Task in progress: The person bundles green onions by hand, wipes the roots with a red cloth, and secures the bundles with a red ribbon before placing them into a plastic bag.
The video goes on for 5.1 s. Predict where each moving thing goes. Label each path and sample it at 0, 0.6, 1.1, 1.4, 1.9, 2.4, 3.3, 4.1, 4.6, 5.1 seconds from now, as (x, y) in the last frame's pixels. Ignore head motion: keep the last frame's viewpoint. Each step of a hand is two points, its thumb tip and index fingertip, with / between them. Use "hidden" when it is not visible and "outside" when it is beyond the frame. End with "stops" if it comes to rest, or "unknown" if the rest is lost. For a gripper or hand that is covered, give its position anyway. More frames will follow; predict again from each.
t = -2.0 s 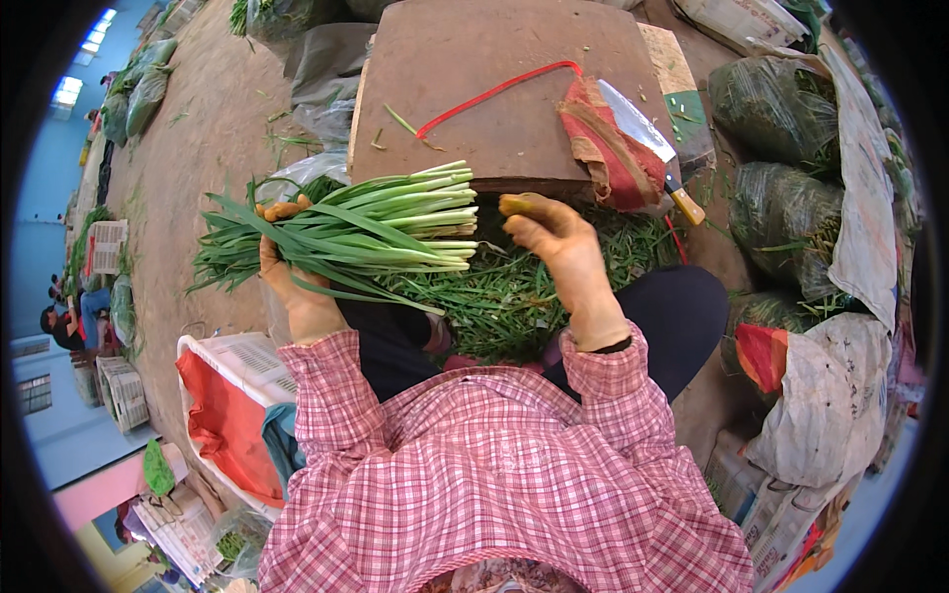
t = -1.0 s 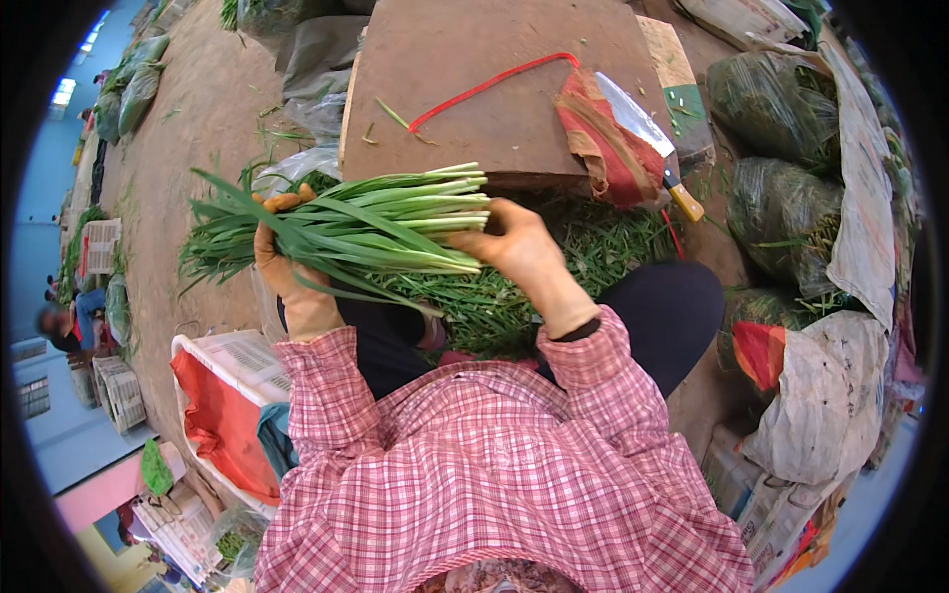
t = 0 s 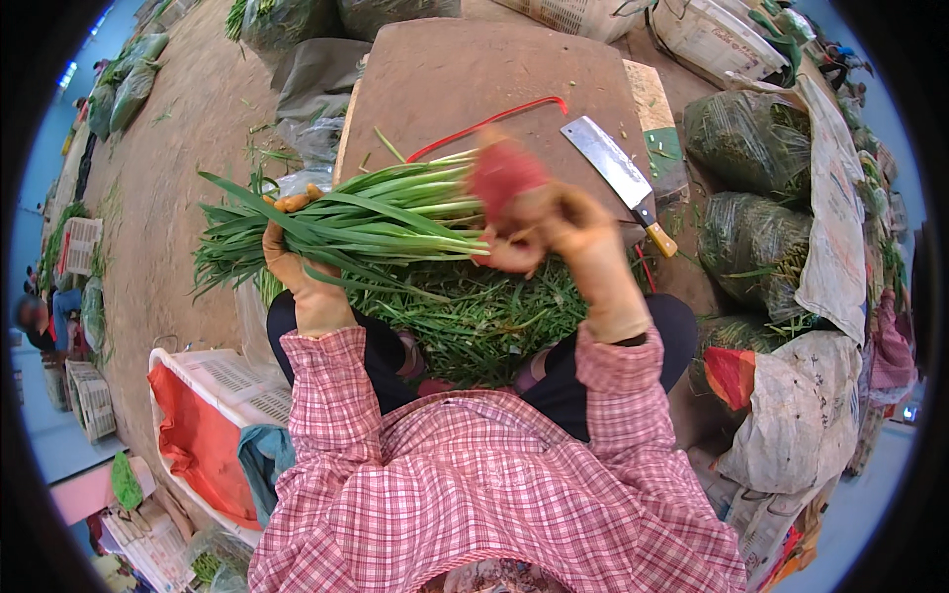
bunch of green onions: (344, 227) (359, 223) (358, 226) (346, 226) (350, 230) (365, 234) (356, 229) (345, 228) (352, 229) (341, 226)
red cloth: (507, 196) (539, 196) (541, 188) (575, 203) (543, 198) (539, 205) (518, 191) (538, 202) (537, 203) (580, 173)
left hand: (276, 214)/(272, 208) (285, 211)/(291, 197) (284, 209)/(287, 199) (271, 218)/(270, 208) (280, 223)/(272, 207) (301, 217)/(303, 196) (279, 223)/(276, 196) (271, 229)/(262, 208) (279, 231)/(270, 207) (261, 232)/(253, 208)
right hand: (536, 212)/(534, 190) (509, 213)/(530, 177) (500, 211)/(519, 178) (543, 195)/(549, 188) (517, 215)/(511, 191) (500, 221)/(512, 191) (482, 209)/(494, 185) (512, 202)/(516, 178) (500, 211)/(502, 190) (556, 178)/(575, 161)

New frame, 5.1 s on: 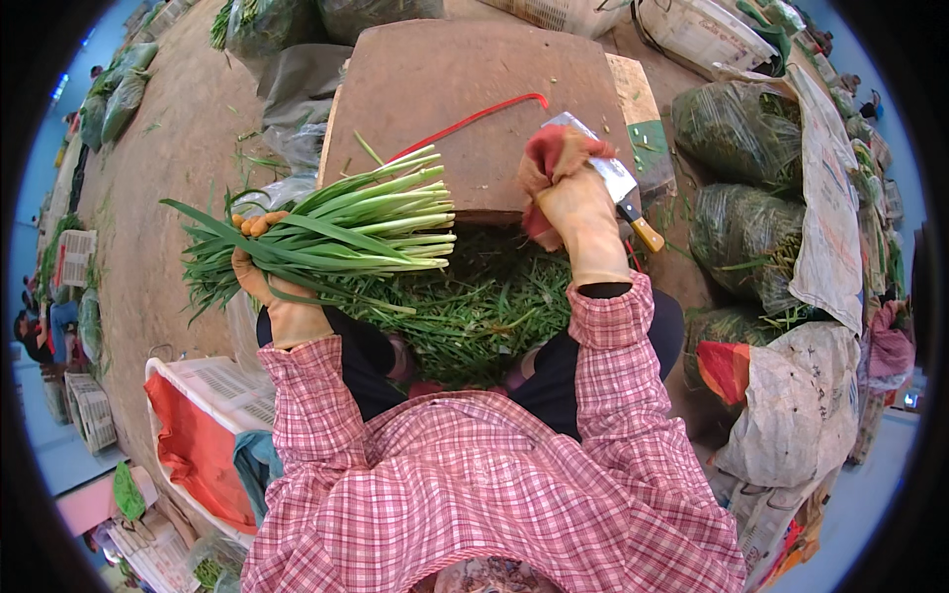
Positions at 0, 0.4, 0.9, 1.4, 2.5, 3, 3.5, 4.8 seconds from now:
bunch of green onions: (320, 234) (323, 205) (185, 200) (219, 202) (468, 155) (502, 141) (596, 104) (767, 26)
red ribbon: (467, 120) (467, 120) (467, 120) (467, 120) (467, 120) (467, 120) (472, 116) (473, 143)
left hand: (243, 244)/(235, 220) (240, 209)/(246, 199) (194, 178)/(191, 158) (200, 185)/(198, 147) (428, 187)/(453, 181) (430, 175)/(443, 158) (430, 150)/(429, 137) (418, 166)/(424, 159)
right hand: (535, 177)/(555, 158) (483, 247)/(496, 220) (474, 160)/(486, 127) (393, 144)/(386, 123) (478, 213)/(468, 204) (492, 222)/(489, 210) (594, 188)/(579, 173) (773, 102)/(743, 78)

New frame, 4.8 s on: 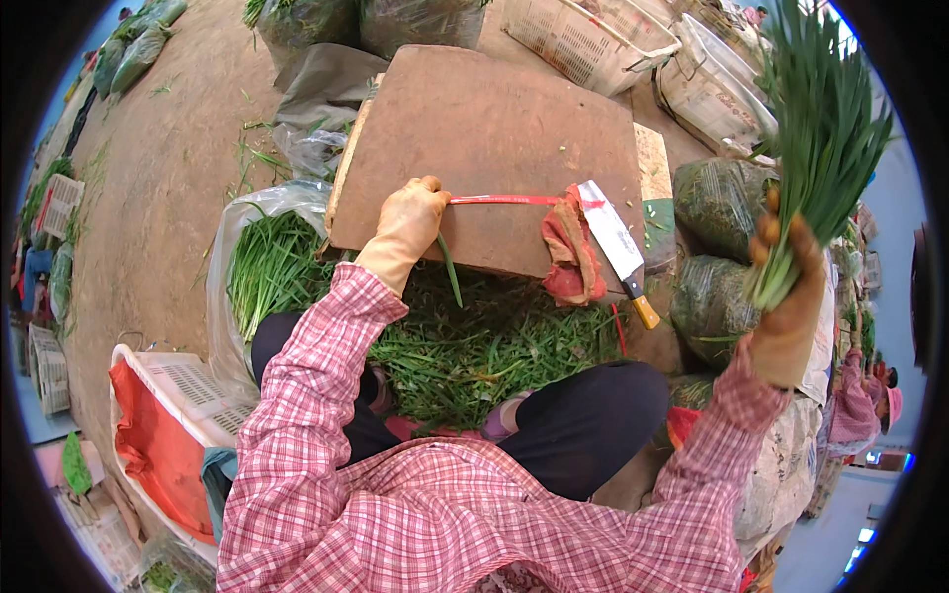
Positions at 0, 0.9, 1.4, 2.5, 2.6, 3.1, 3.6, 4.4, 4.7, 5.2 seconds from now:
bunch of green onions: (813, 156) (466, 156) (472, 158) (458, 156) (464, 154) (452, 143) stops
red ribbon: (507, 199) (406, 183) stops
left hand: (440, 205)/(446, 198) (407, 174)/(402, 156) (446, 188)/(441, 144) (406, 191)/(398, 171) (427, 186)/(420, 164) (353, 162)/(344, 139) (260, 329)/(240, 315) (257, 316)/(245, 303) (251, 309)/(247, 306) (267, 314)/(260, 302)
right hand: (799, 228)/(776, 196) (505, 208)/(519, 206) (493, 213)/(513, 203) (544, 211)/(535, 205) (538, 219)/(528, 212) (497, 293)/(491, 276) (446, 350)/(438, 332) (413, 364)/(409, 349) (394, 347)/(388, 331) (265, 298)/(229, 288)

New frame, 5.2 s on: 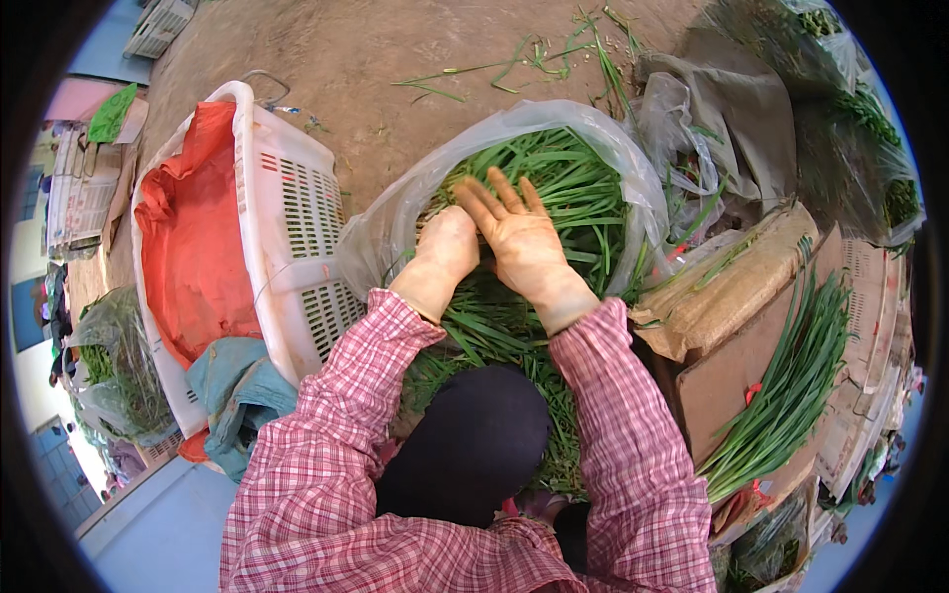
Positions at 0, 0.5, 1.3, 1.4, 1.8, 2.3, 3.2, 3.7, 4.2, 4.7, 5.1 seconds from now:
bunch of green onions: (512, 185) (506, 200) (514, 206) (515, 210) (517, 215) (529, 215) (819, 258) (839, 384) (688, 460) (885, 392) (884, 386)
left hand: (472, 239)/(477, 216) (473, 242)/(467, 214) (473, 246)/(463, 178) (475, 248)/(463, 182) (478, 260)/(473, 196) (486, 249)/(484, 197) (492, 232)/(477, 191) (606, 464)/(681, 460) (676, 483)/(703, 448) (866, 465)/(869, 445) (875, 472)/(887, 421)
right hand: (500, 239)/(474, 185) (495, 226)/(480, 197) (489, 239)/(482, 221) (486, 243)/(479, 228) (495, 253)/(489, 245) (505, 249)/(496, 238) unknown

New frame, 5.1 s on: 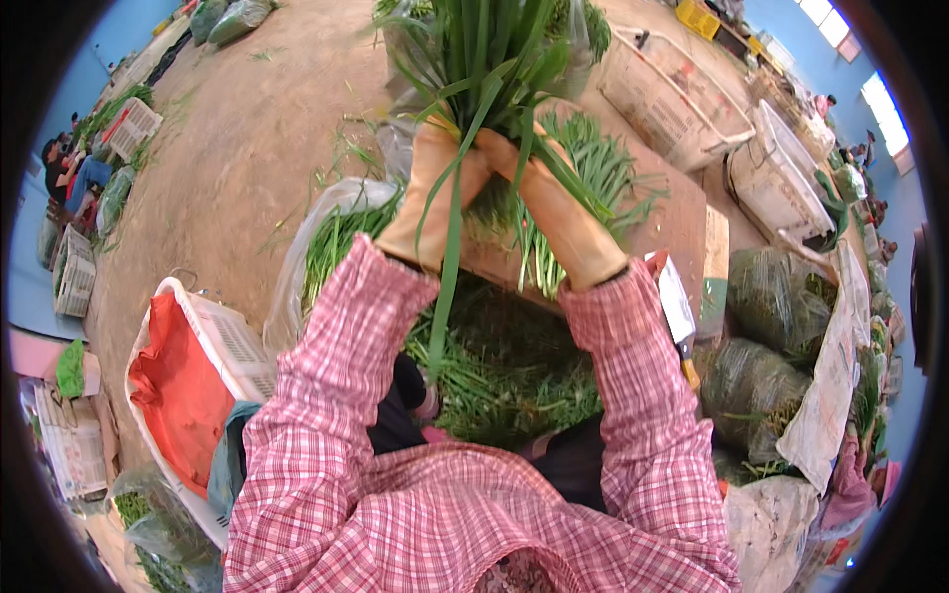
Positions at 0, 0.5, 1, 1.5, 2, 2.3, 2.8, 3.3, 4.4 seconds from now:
bunch of green onions: (482, 96) (327, 254) (346, 291) (367, 259) (375, 264) (409, 283) (417, 284) (407, 280) (417, 298)
red cloth: (652, 270) (652, 270) (652, 270) (652, 270) (652, 270) (652, 270) (652, 270) (626, 322) (555, 358)
left hand: (484, 108)/(497, 95) (309, 241)/(306, 193) (312, 264)/(304, 225) (347, 219)/(356, 206) (363, 226)/(363, 212) (395, 238)/(396, 221) (409, 252)/(406, 240) (388, 243)/(387, 235) (386, 248)/(392, 240)
right hand: (481, 141)/(476, 105) (478, 322)/(480, 284) (499, 332)/(496, 316) (528, 383)/(522, 367) (569, 352)/(577, 327) (526, 326)/(522, 313) (543, 352)/(545, 340) (633, 307)/(633, 303) (558, 358)/(556, 342)

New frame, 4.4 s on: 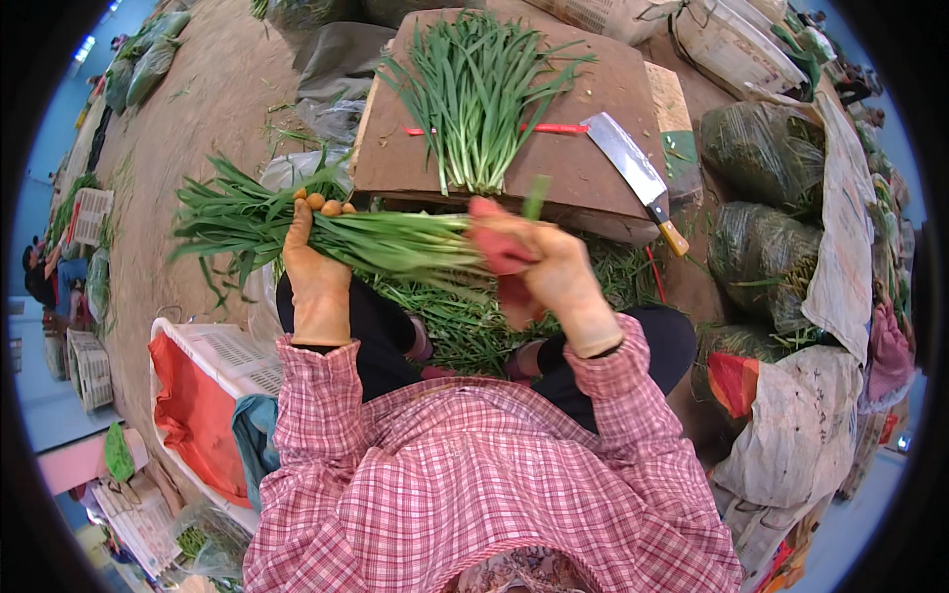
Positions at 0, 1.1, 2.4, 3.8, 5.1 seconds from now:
bunch of green onions: (344, 237) (355, 220) (369, 229) (350, 237) (339, 240)
red cloth: (504, 255) (478, 213) (497, 258) (478, 238) (577, 244)
left hand: (298, 201)/(303, 192) (302, 195)/(305, 192) (333, 208)/(342, 202) (307, 214)/(311, 208) (279, 214)/(282, 204)
right hand: (511, 255)/(503, 237) (474, 241)/(487, 211) (527, 229)/(535, 182) (478, 245)/(485, 213) (592, 208)/(562, 202)

